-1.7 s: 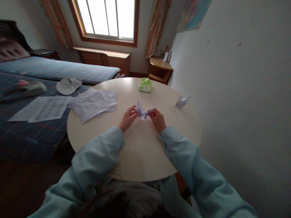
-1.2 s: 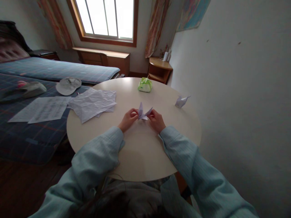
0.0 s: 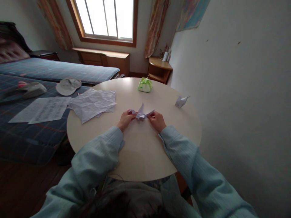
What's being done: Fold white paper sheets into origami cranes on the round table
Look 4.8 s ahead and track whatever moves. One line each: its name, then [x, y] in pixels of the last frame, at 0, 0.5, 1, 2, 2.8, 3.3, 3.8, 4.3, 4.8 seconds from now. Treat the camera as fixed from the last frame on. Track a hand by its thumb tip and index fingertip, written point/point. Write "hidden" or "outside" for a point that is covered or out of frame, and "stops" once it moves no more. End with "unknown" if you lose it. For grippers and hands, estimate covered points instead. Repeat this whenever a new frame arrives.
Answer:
white origami crane: [141, 114] [141, 114] [142, 114] [174, 104] stops
creased white paper sheet: [92, 106] [92, 106] [92, 106] [92, 106] [92, 106] [103, 102] [132, 109] [145, 120] [144, 119]
left hand: [138, 115]/[137, 113] [138, 115]/[137, 114] [138, 114]/[137, 114] [136, 114]/[136, 113] [118, 111]/[116, 107] [117, 107]/[122, 98] [131, 120]/[134, 123] [133, 123]/[132, 124] [141, 124]/[145, 120]
right hand: [148, 116]/[147, 116] [148, 115]/[147, 116] [148, 115]/[148, 116] [178, 106]/[179, 107] [183, 106]/[184, 105] [160, 113]/[159, 114] [160, 113]/[159, 114] [157, 115]/[157, 111] [154, 117]/[153, 110]

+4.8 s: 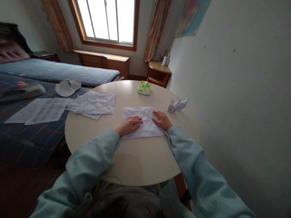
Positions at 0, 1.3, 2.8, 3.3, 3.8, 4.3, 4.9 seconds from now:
left hand: [139, 126]/[144, 123] [138, 123]/[142, 122] [127, 116]/[130, 116] [127, 116]/[129, 114] [126, 116]/[129, 114] [127, 119]/[129, 117] [122, 117]/[129, 118]
right hand: [153, 119]/[152, 113] [151, 118]/[155, 107] [155, 116]/[154, 116] [156, 116]/[155, 115] [156, 116]/[155, 115] [155, 117]/[155, 117] [158, 116]/[154, 116]

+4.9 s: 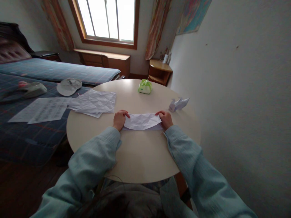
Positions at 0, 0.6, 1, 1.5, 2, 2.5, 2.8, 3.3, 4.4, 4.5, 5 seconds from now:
creased white paper sheet: [143, 121] [143, 120] [143, 120] [143, 120] [143, 121] [141, 120] [140, 120] [140, 120] [140, 120] stops
left hand: [123, 115]/[130, 117] [124, 115]/[130, 116] [131, 118]/[134, 117] [136, 122]/[141, 119] [138, 122]/[141, 118] [139, 121]/[139, 115] [137, 120]/[138, 115] [136, 120]/[139, 113] [139, 121]/[138, 115] [139, 121]/[138, 115] [137, 119]/[136, 114]
right hand: [159, 114]/[155, 115] [152, 117]/[154, 113] [151, 119]/[153, 112] [148, 120]/[153, 108] [148, 121]/[151, 108] [150, 121]/[145, 118] [151, 122]/[145, 121] [150, 122]/[145, 122] [146, 122]/[146, 122] [146, 123]/[145, 121] [151, 121]/[148, 119]

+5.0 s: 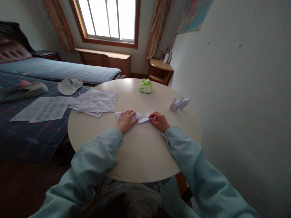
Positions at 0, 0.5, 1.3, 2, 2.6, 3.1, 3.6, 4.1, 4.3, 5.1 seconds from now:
creased white paper sheet: [139, 118] [139, 118] [139, 118] [139, 116] [142, 112] [140, 114] [142, 120] [144, 120] [144, 118] [145, 121]
left hand: [138, 119]/[137, 114] [138, 119]/[137, 114] [137, 119]/[136, 114] [141, 123]/[140, 114] [139, 114]/[141, 117] [134, 111]/[137, 111] [133, 116]/[131, 120] [135, 119]/[140, 116] [139, 120]/[140, 118] [138, 121]/[139, 116]
right hand: [152, 120]/[148, 119] [148, 121]/[148, 120] [150, 117]/[153, 117] [151, 115]/[150, 116] [148, 119]/[148, 111] [148, 120]/[146, 120] [149, 117]/[150, 115] [152, 117]/[150, 115] [153, 116]/[153, 111] [153, 118]/[154, 108]

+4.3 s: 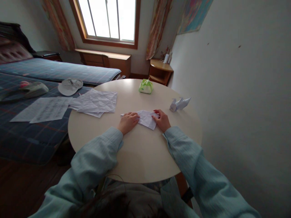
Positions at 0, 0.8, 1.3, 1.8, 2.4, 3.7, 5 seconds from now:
right hand: [153, 116]/[153, 111] [153, 118]/[154, 109] [153, 117]/[154, 109] [153, 118]/[154, 109] [153, 117]/[154, 109] [151, 120]/[152, 109] [150, 121]/[146, 122]

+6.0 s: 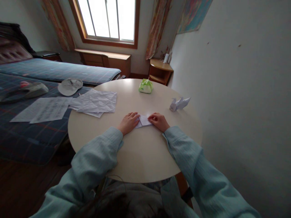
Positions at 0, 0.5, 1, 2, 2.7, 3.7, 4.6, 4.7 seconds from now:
left hand: [139, 121]/[140, 116] [144, 126]/[141, 116] [143, 126]/[143, 116] [143, 122]/[143, 116] [137, 115]/[140, 112] [134, 113]/[137, 114] [135, 114]/[135, 113] [135, 115]/[136, 113]
right hand: [149, 119]/[148, 120] [149, 121]/[148, 119] [149, 119]/[148, 119] [150, 118]/[148, 117] [147, 119]/[147, 114] stops

